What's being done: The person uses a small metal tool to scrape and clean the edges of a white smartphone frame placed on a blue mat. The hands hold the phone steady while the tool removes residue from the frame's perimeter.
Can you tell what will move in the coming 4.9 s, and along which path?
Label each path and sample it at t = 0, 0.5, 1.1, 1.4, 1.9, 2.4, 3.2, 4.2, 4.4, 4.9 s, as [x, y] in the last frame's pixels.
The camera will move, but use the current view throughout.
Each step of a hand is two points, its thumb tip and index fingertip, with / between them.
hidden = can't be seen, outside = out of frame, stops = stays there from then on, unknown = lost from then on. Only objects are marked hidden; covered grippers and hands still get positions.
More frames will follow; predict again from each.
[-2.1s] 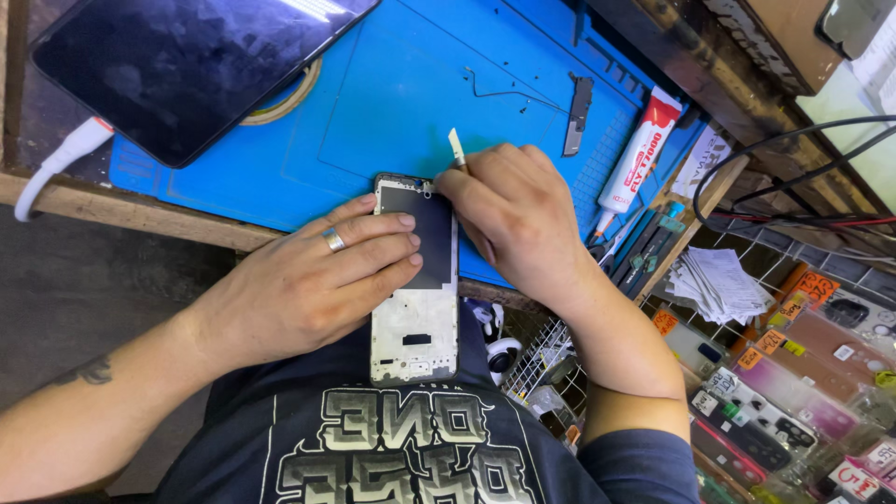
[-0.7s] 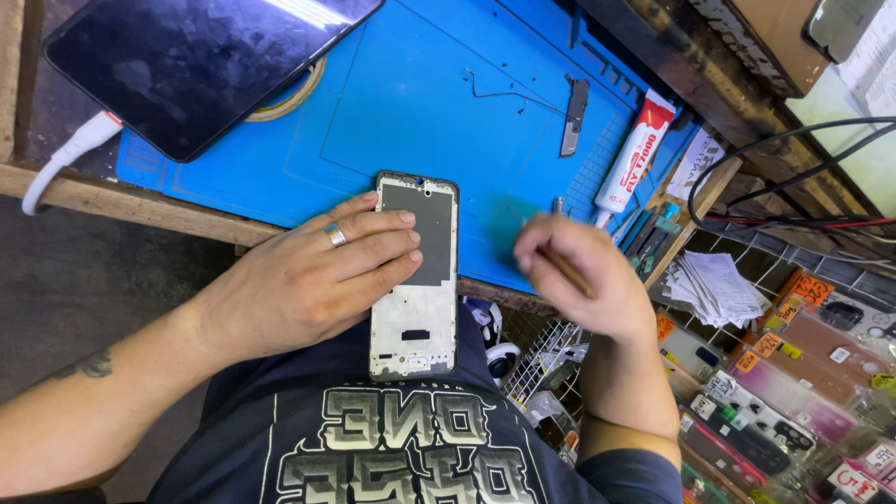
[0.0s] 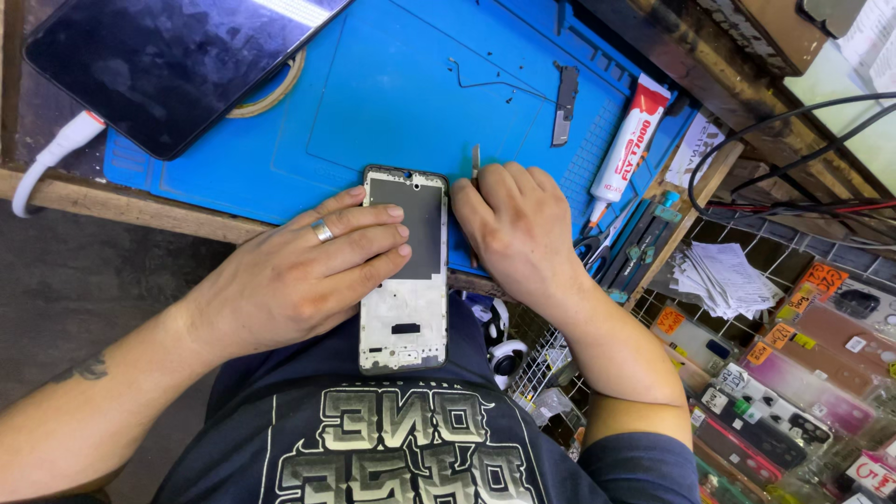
copper-handled craft knife: [475, 204] [513, 317] [479, 227] [467, 221] [459, 220] [451, 220] stops
right hand: [468, 210]/[462, 189] [474, 320]/[479, 308] [458, 227]/[448, 205] [445, 218]/[436, 200] [438, 224]/[425, 205] [432, 223]/[424, 203] stops

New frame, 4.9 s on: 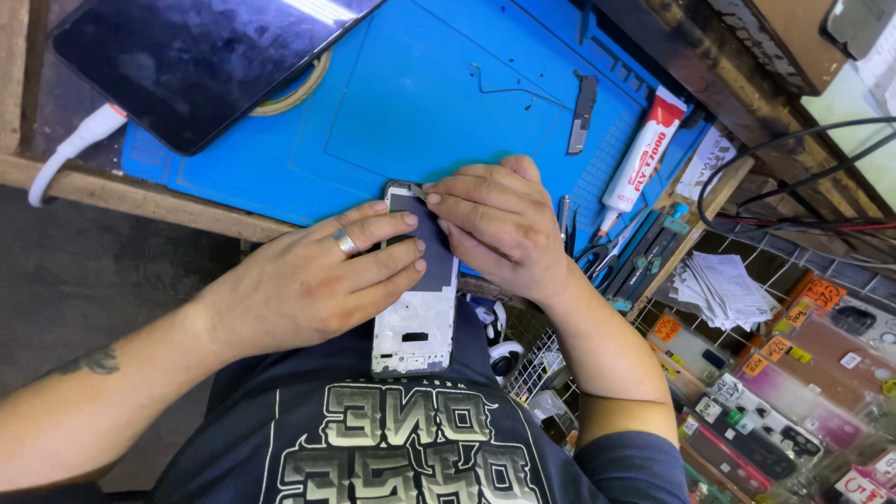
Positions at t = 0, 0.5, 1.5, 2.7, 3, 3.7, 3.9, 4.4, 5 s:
right hand: [440, 224]/[432, 200] [431, 226]/[422, 201] [429, 225]/[419, 198] [438, 220]/[431, 199] [440, 219]/[432, 201] [422, 219]/[418, 199] [446, 217]/[439, 202] [440, 218]/[436, 201] [423, 209]/[425, 196]

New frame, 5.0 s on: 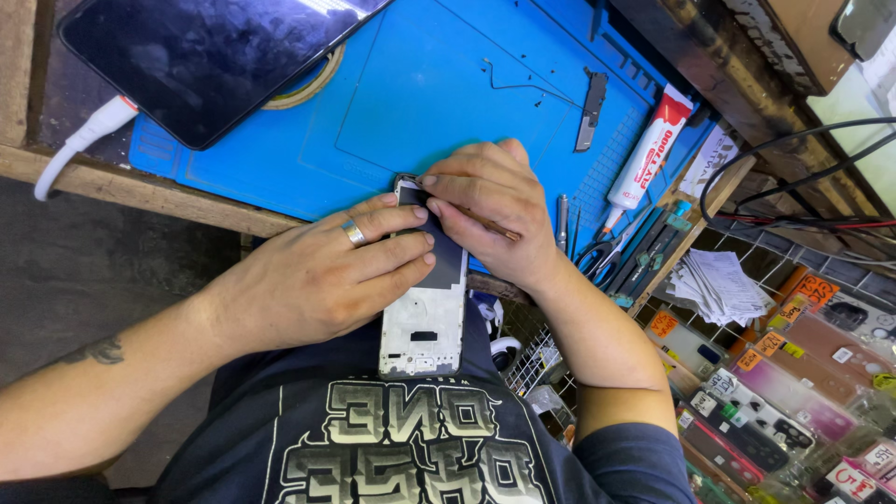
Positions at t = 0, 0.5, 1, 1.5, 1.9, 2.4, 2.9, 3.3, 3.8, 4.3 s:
copper-handled craft knife: [465, 209] [483, 212] [482, 211] [484, 210] [481, 206] [474, 204] [460, 204] [484, 203] [492, 210] [494, 209]
right hand: [429, 205]/[431, 191] [447, 201]/[450, 195] [448, 200]/[451, 194] [449, 202]/[450, 194] [445, 205]/[445, 192] [438, 203]/[438, 190] [430, 208]/[429, 193] [448, 208]/[450, 193] [455, 202]/[459, 194] [454, 202]/[459, 192]

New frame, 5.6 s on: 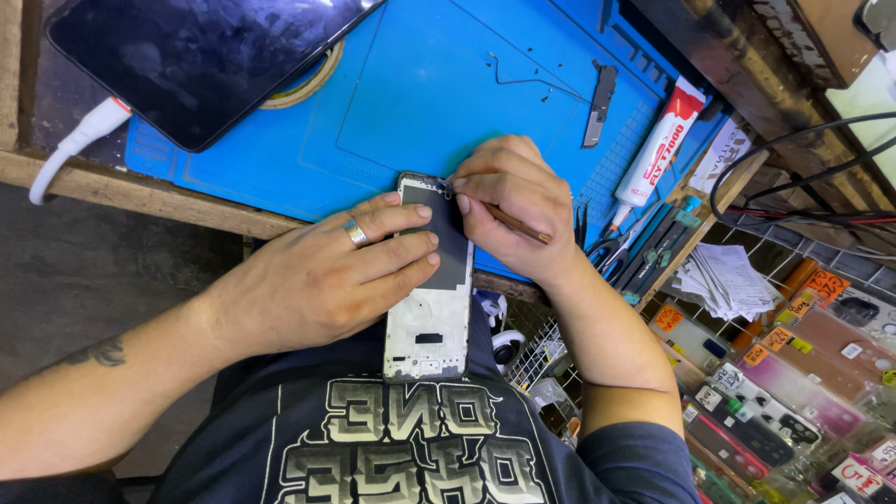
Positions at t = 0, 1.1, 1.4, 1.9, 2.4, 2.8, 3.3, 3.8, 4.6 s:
copper-handled craft knife: [494, 211] [479, 209] [470, 204] [478, 179] [432, 184] [434, 181] [497, 174] [490, 207] [482, 200]
right hand: [457, 200]/[462, 193] [441, 200]/[444, 191] [434, 202]/[435, 188] [445, 182]/[444, 157] [415, 194]/[396, 161] [412, 185]/[398, 159] [463, 158]/[461, 147] [461, 209]/[463, 193] [445, 203]/[450, 189]

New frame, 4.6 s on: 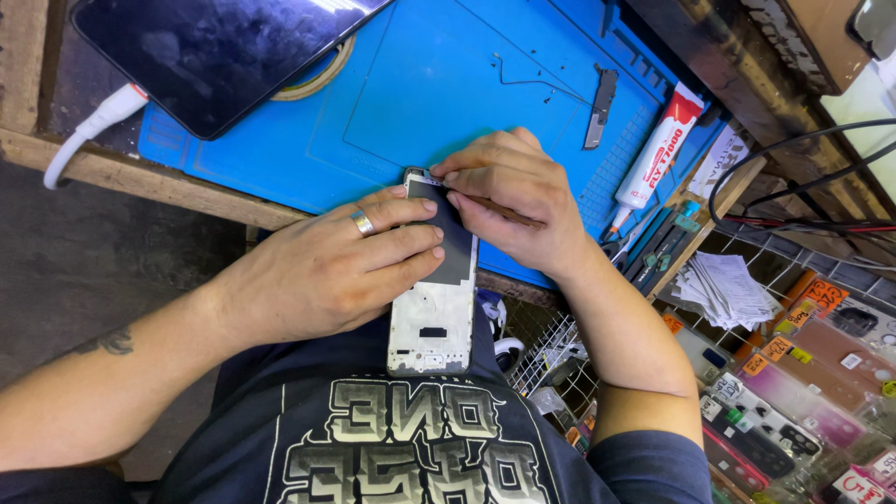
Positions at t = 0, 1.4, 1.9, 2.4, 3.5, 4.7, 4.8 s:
copper-handled craft knife: [484, 200] [499, 184] [486, 194] [474, 192] [477, 188] [444, 164] [446, 165]
right hand: [448, 203]/[453, 189] [458, 191]/[463, 178] [450, 198]/[459, 188] [444, 201]/[443, 185] [445, 193]/[445, 180] [427, 176]/[420, 156] [428, 175]/[422, 155]

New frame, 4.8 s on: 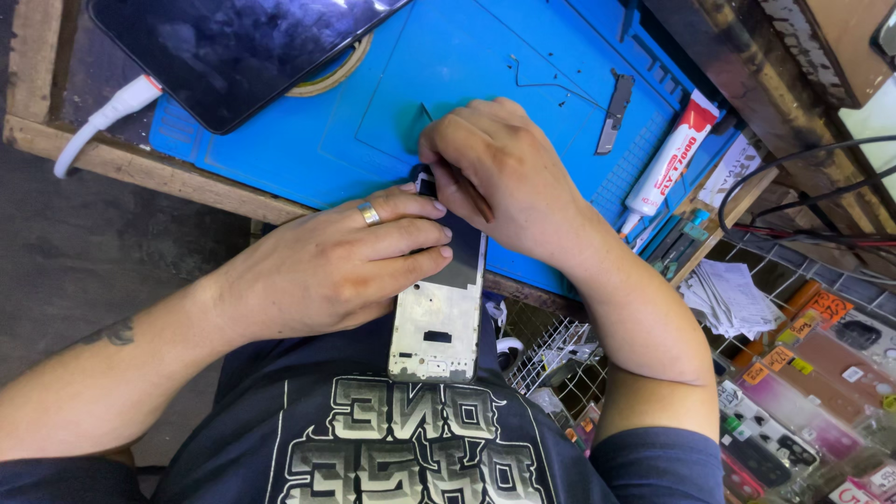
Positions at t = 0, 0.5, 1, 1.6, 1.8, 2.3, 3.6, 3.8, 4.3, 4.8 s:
copper-handled craft knife: [456, 165] [560, 169] [537, 207] [446, 194] [449, 191] [472, 186] [466, 237] [465, 236] [470, 235] [472, 234]
right hand: [437, 174]/[433, 154] [526, 170]/[529, 157] [512, 204]/[504, 179] [433, 197]/[419, 169] [427, 186]/[417, 165] [447, 179]/[441, 158] [440, 220]/[446, 206] [438, 216]/[446, 203] [447, 218]/[455, 204] [446, 215]/[453, 207]

